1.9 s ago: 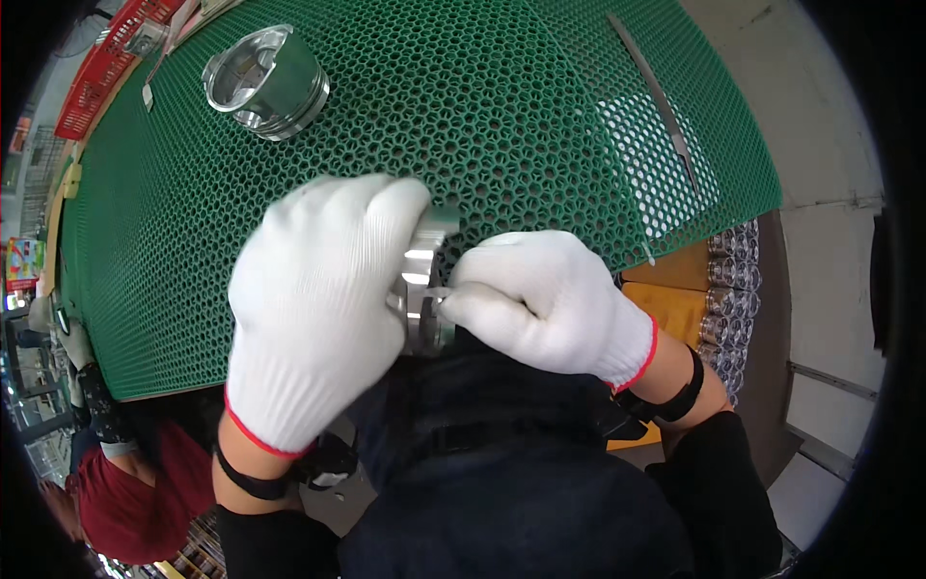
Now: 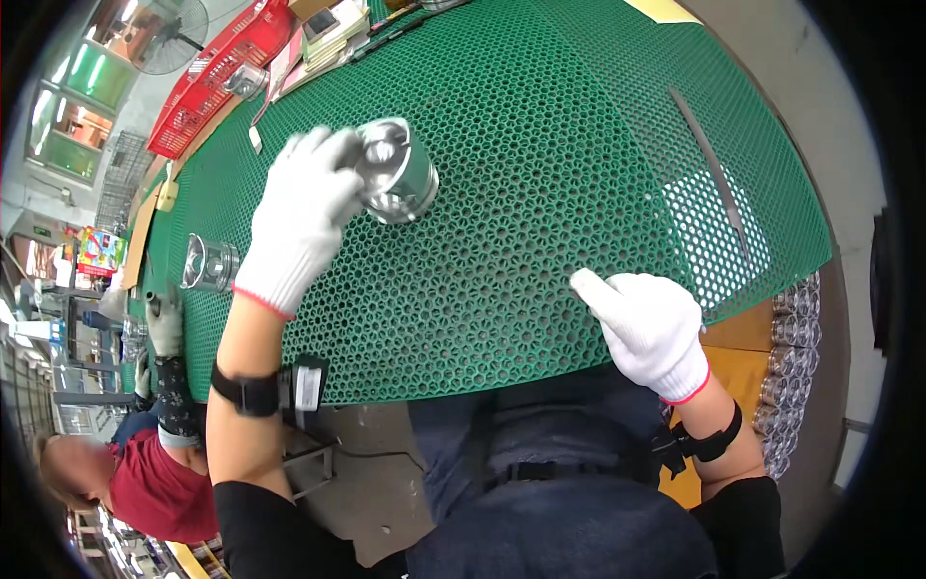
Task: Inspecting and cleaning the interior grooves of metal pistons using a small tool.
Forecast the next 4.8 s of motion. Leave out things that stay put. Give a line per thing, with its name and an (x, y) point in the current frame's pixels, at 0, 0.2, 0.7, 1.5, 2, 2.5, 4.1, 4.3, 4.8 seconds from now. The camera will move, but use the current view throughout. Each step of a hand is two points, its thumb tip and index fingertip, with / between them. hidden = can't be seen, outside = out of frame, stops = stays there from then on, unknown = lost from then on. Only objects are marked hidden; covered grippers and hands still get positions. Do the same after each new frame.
shiny metal piston: (394, 171) (405, 299) (415, 334) (404, 307) (399, 306) (438, 338) (424, 345) (434, 341) (532, 340)
small metal scraper tool: hidden hidden hidden hidden hidden hidden (595, 388) (587, 387) (541, 358)
left hand: (348, 204)/(356, 175) (389, 342)/(376, 320) (422, 356)/(413, 350) (429, 351)/(411, 324) (454, 389)/(448, 350) (456, 310)/(462, 251) (397, 370)/(360, 315) (453, 325)/(448, 260) (510, 312)/(519, 272)
right hand: (609, 311)/(579, 274) (610, 301)/(584, 266) (516, 325)/(494, 308) (556, 300)/(527, 269) (535, 342)/(508, 335) (603, 307)/(573, 286) (581, 408)/(564, 414) (578, 396)/(558, 409) (546, 373)/(571, 368)

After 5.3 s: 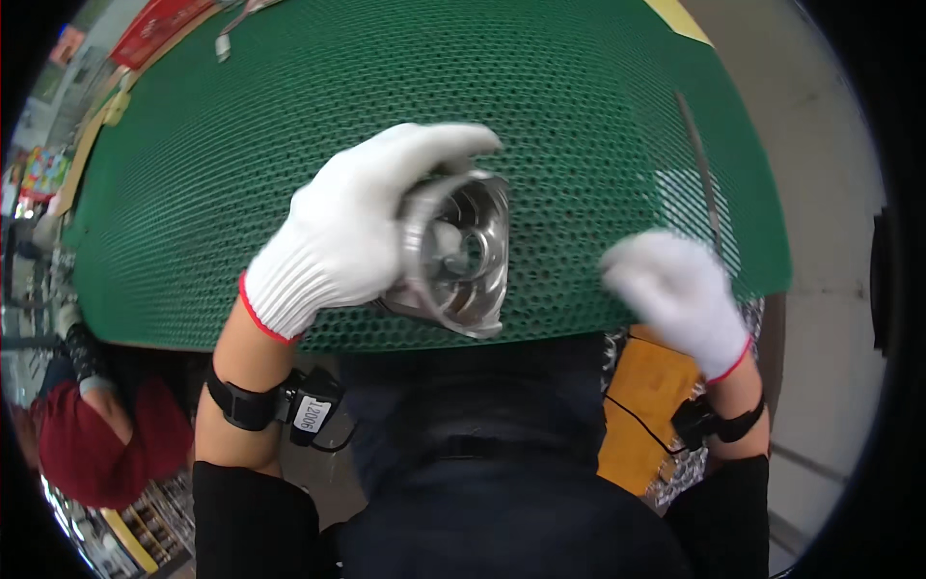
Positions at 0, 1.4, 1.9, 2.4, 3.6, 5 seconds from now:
shiny metal piston: (446, 255) hidden (179, 165) (179, 165) hidden hidden
left hand: (451, 227)/(469, 147) (214, 173)/(210, 122) (351, 273)/(378, 212) (369, 279)/(387, 233) (703, 266)/(675, 191) (706, 285)/(680, 234)
right hand: (612, 279)/(606, 264) (565, 495)/(564, 489) (544, 448)/(540, 443) (556, 449)/(552, 447) (677, 236)/(678, 227) (710, 252)/(710, 226)

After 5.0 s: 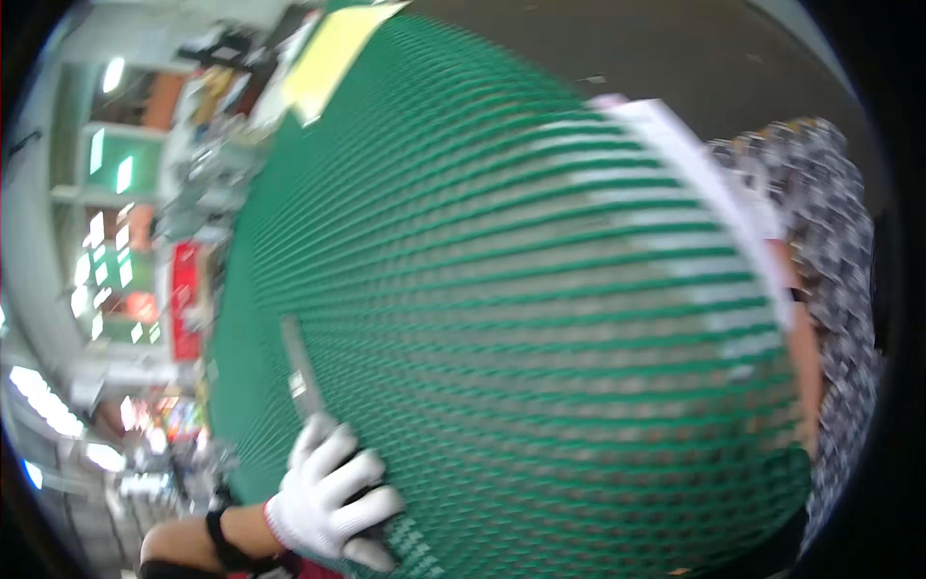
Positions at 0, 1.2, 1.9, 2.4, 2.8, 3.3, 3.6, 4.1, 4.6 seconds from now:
shiny metal piston: hidden hidden (195, 426) (217, 433) stops
left hand: (406, 567)/(387, 500) outside (295, 572)/(297, 555) (274, 547)/(268, 533) (289, 526)/(280, 514) (294, 532)/(282, 522) (295, 534)/(280, 524) outside outside
right hand: (753, 210)/(730, 169) (746, 564)/(763, 546) (246, 476)/(235, 462) (317, 532)/(287, 493) (399, 509)/(382, 483) (411, 508)/(392, 478) (421, 510)/(398, 482) (399, 441)/(368, 397) (433, 375)/(395, 314)

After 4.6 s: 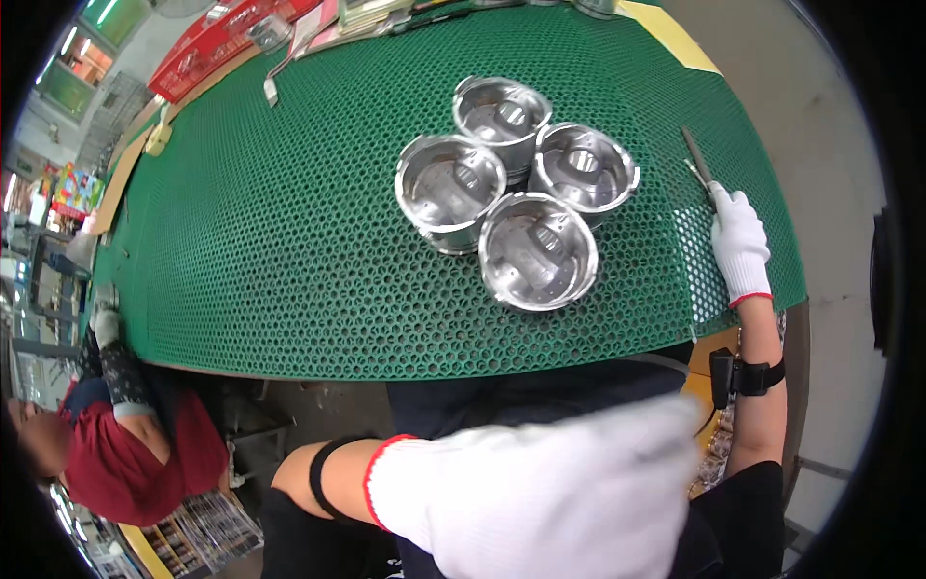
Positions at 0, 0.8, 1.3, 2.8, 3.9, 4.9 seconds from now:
shiny metal piston: (538, 252) (538, 252) (538, 252) (538, 252) (454, 304) (450, 295)
small metal scraper tool: (697, 175) hidden hidden (671, 240) hidden (564, 333)
left hand: (605, 515)/(618, 483) (379, 290)/(384, 252) (339, 315)/(322, 292) (325, 296)/(320, 285) (417, 299)/(414, 281) (520, 435)/(488, 376)
right hand: (722, 215)/(715, 183) (660, 311)/(645, 311) (701, 270)/(695, 281) (679, 241)/(661, 214) (587, 324)/(565, 293) (583, 341)/(548, 328)

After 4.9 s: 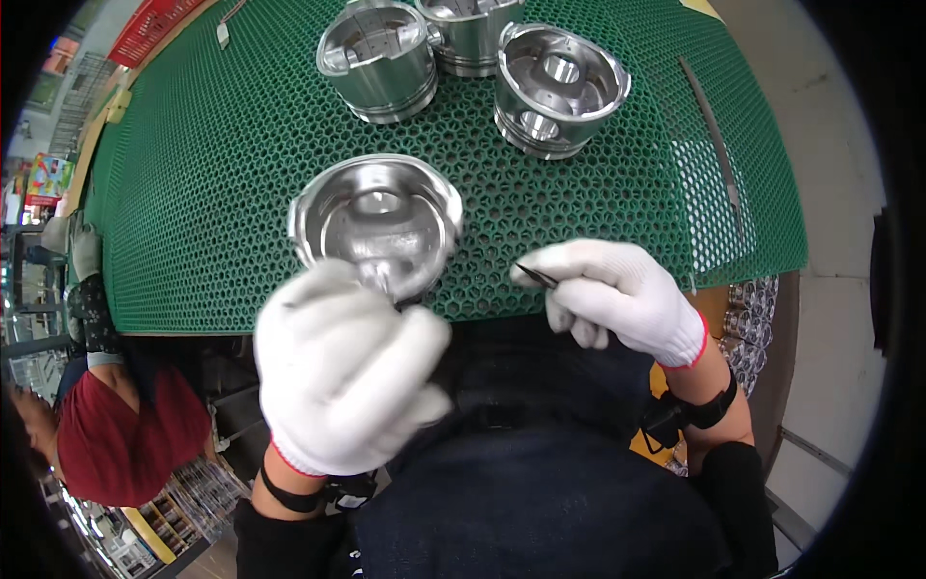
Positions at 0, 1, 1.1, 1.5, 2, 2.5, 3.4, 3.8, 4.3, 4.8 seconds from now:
shiny metal piston: (376, 229) (386, 232) (386, 232) (386, 232) (390, 249) (389, 256) (386, 246) (507, 275) (500, 250) (485, 241)
small metal scraper tool: (537, 275) (617, 238) (616, 238) (638, 223) (630, 215) (627, 214) (618, 210) (529, 284) (527, 316) (526, 343)
left hand: (476, 409)/(434, 332) (309, 281)/(307, 245) (311, 281)/(310, 246) (349, 269)/(352, 224) (375, 265)/(372, 246) (395, 271)/(398, 245) (408, 231)/(405, 158) (481, 270)/(504, 201) (479, 218)/(494, 175) (480, 186)/(504, 150)
right hand: (561, 286)/(518, 269) (618, 254)/(580, 240) (618, 254)/(579, 240) (641, 233)/(613, 210) (641, 209)/(612, 193) (642, 205)/(612, 178) (614, 240)/(575, 207) (545, 305)/(525, 270) (552, 258)/(535, 223) (567, 337)/(548, 317)

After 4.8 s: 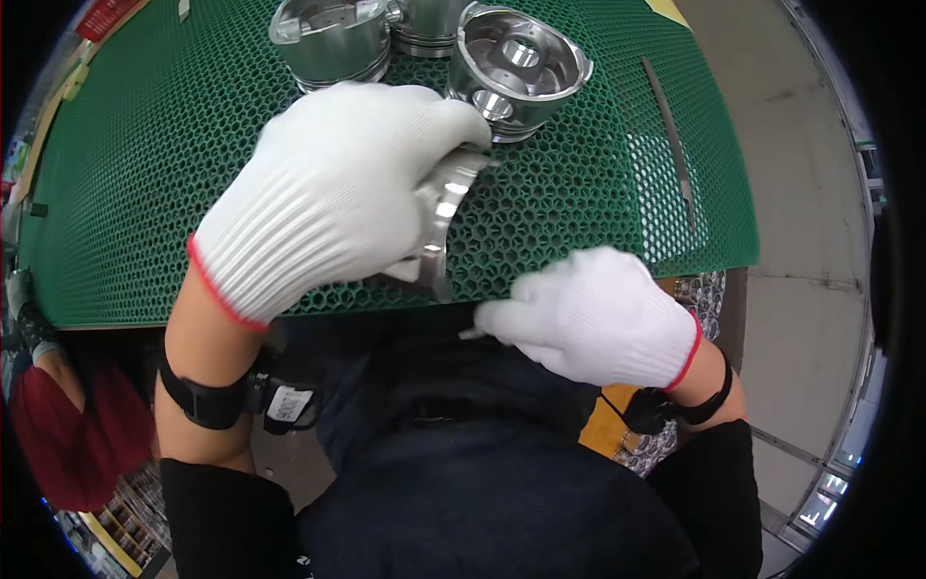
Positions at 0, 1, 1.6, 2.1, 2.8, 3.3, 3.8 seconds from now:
shiny metal piston: (431, 224) (450, 271) (446, 232) (62, 171) stops
shiny metal piston: (331, 41) (331, 41) (331, 41) (331, 41) (331, 41) (327, 224) (337, 242)
small metal scraper tool: (473, 333) (496, 252) (483, 329) (525, 289) (577, 236) (572, 200) hidden
left hand: (429, 166)/(456, 131) (447, 248)/(490, 179) (435, 174)/(458, 127) (306, 401)/(297, 314) (157, 128)/(134, 74) (291, 214)/(303, 196) (341, 295)/(330, 276)
right hand: (516, 327)/(496, 305) (513, 276)/(515, 283) (508, 328)/(537, 313) unknown

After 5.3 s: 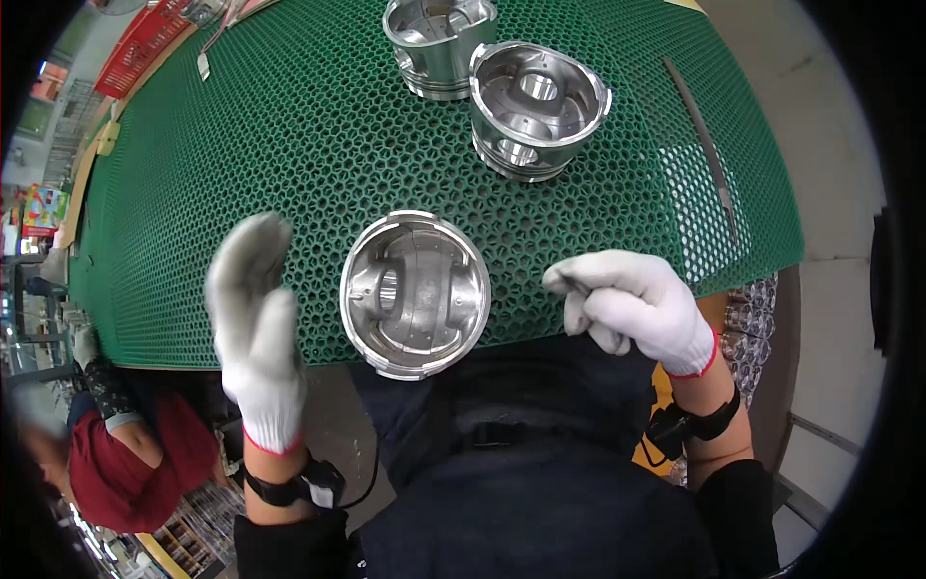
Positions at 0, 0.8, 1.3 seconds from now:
shiny metal piston: (415, 294) (485, 323) (446, 295)
small metal scraper tool: (574, 284) (516, 313) (536, 385)
left hand: (298, 303)/(269, 230) (457, 305)/(482, 246) (449, 247)/(454, 165)
right hand: (587, 293)/(546, 271) (522, 339)/(537, 331) (561, 371)/(588, 359)

